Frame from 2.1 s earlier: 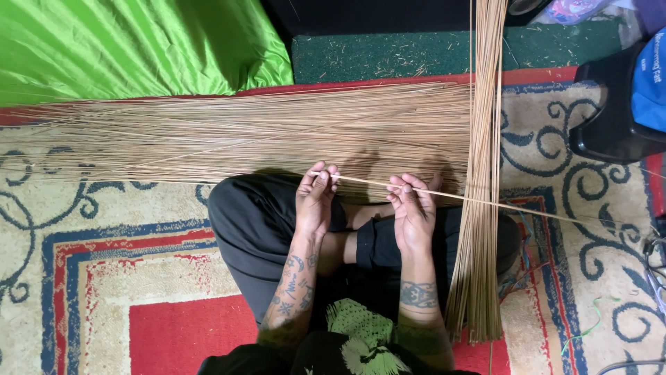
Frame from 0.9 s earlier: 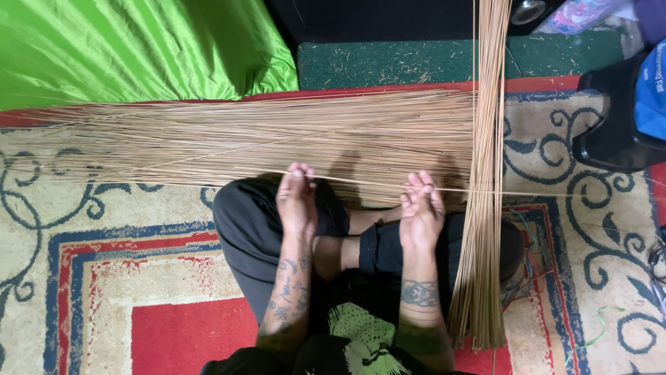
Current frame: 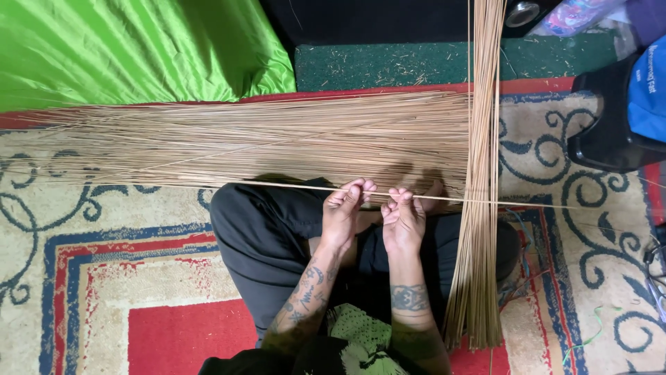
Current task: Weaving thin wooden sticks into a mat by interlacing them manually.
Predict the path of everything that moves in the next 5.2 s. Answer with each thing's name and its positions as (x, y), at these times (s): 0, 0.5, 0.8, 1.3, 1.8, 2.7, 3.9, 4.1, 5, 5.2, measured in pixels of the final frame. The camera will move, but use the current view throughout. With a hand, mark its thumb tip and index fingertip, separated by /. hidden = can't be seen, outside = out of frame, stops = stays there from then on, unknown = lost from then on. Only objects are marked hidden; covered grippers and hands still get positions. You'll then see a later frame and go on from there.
thin wooden stick: (401, 196) (362, 185) (331, 180) (327, 185) (327, 189) (336, 188) (566, 95) (547, 127) hidden hidden
left hand: (357, 186)/(362, 177) (323, 177)/(325, 166) (338, 181)/(343, 173) (331, 181)/(334, 174) (339, 182)/(342, 172) (344, 184)/(348, 179) (378, 253)/(383, 231) (353, 224)/(352, 206) (313, 162)/(313, 162) (291, 163)/(286, 162)
right hand: (408, 192)/(403, 186) (410, 191)/(409, 179) (390, 192)/(387, 182) (397, 191)/(393, 179) (400, 190)/(396, 179) (380, 194)/(377, 182) (521, 204)/(537, 187) (506, 227)/(517, 211) (356, 185)/(356, 179) (357, 185)/(356, 181)

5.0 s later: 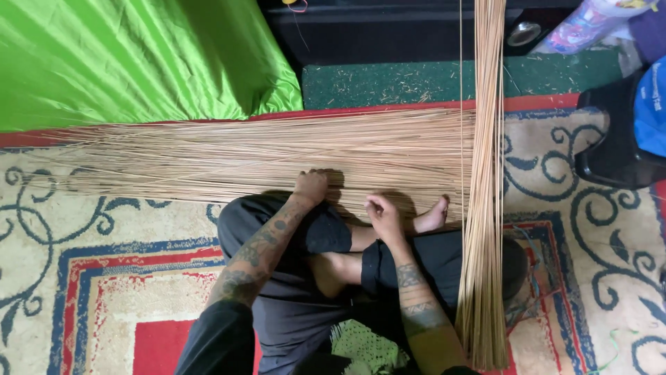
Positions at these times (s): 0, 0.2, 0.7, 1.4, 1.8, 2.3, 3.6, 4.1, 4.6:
thin wooden stick: hidden hidden hidden (262, 196) (297, 200) (306, 195) (485, 237) (493, 207) (476, 212)
left hand: (320, 184)/(320, 184) (299, 185)/(294, 184) (299, 173)/(298, 175) (333, 180)/(333, 181) (366, 209)/(363, 204) (365, 203)/(361, 203) (287, 201)/(242, 191) (312, 177)/(313, 164) (372, 185)/(375, 173)
right hand: (363, 209)/(363, 203) (365, 208)/(363, 204) (360, 212)/(359, 206) (366, 200)/(361, 196) (385, 201)/(374, 198) (380, 200)/(375, 199) (516, 242)/(496, 238) (459, 193)/(453, 191) (428, 198)/(426, 184)

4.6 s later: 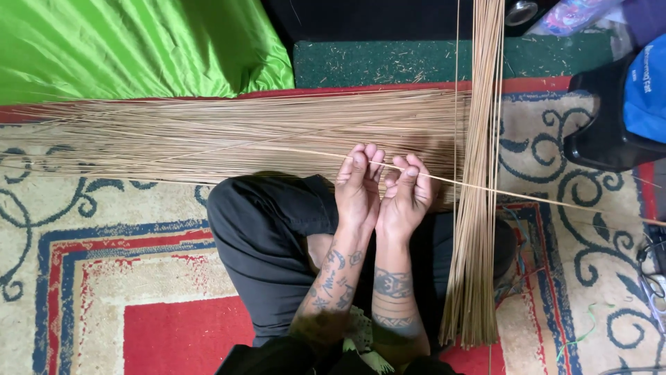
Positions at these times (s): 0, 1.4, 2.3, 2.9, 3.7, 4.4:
thin wooden stick: (463, 184) (372, 200) (305, 180) (310, 182) (199, 145) (546, 157)
left hand: (359, 159)/(362, 146) (337, 194)/(341, 186) (320, 181)/(325, 172) (333, 184)/(341, 177) (292, 187)/(292, 169) (373, 220)/(376, 199)
right hand: (415, 171)/(413, 157) (420, 200)/(411, 191) (452, 197)/(447, 186) (442, 203)/(436, 202) (348, 205)/(346, 201) (489, 190)/(485, 183)

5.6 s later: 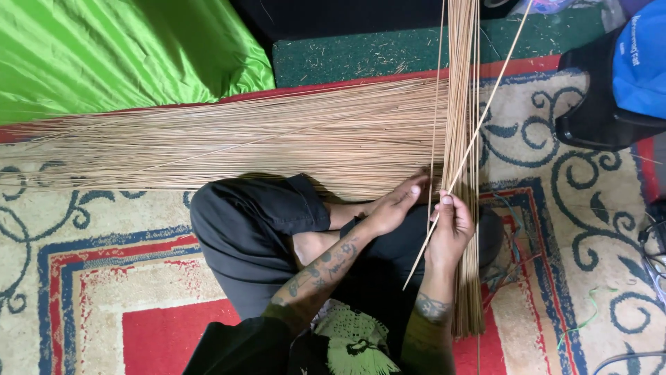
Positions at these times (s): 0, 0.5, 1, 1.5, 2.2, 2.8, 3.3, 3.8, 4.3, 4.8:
thin wooden stick: (482, 121) (482, 121) (461, 197) (460, 193) (417, 187) (410, 191) (352, 184) (341, 189) (324, 211) (353, 253)
left hand: (418, 185)/(427, 177) (331, 239)/(333, 218) (292, 191)/(290, 192) (291, 184)/(289, 185) (229, 159)/(232, 154) (258, 164)/(259, 156) (243, 170)/(244, 163) (299, 182)/(302, 173) (287, 205)/(294, 193) (326, 256)/(335, 243)
right hand: (447, 199)/(443, 192) (398, 180)/(396, 175) (492, 196)/(480, 189) (335, 181)/(332, 174) (406, 183)/(403, 174) (449, 191)/(448, 189) (472, 193)/(472, 185) (401, 188)/(400, 178) (440, 219)/(438, 207) (485, 268)/(482, 255)

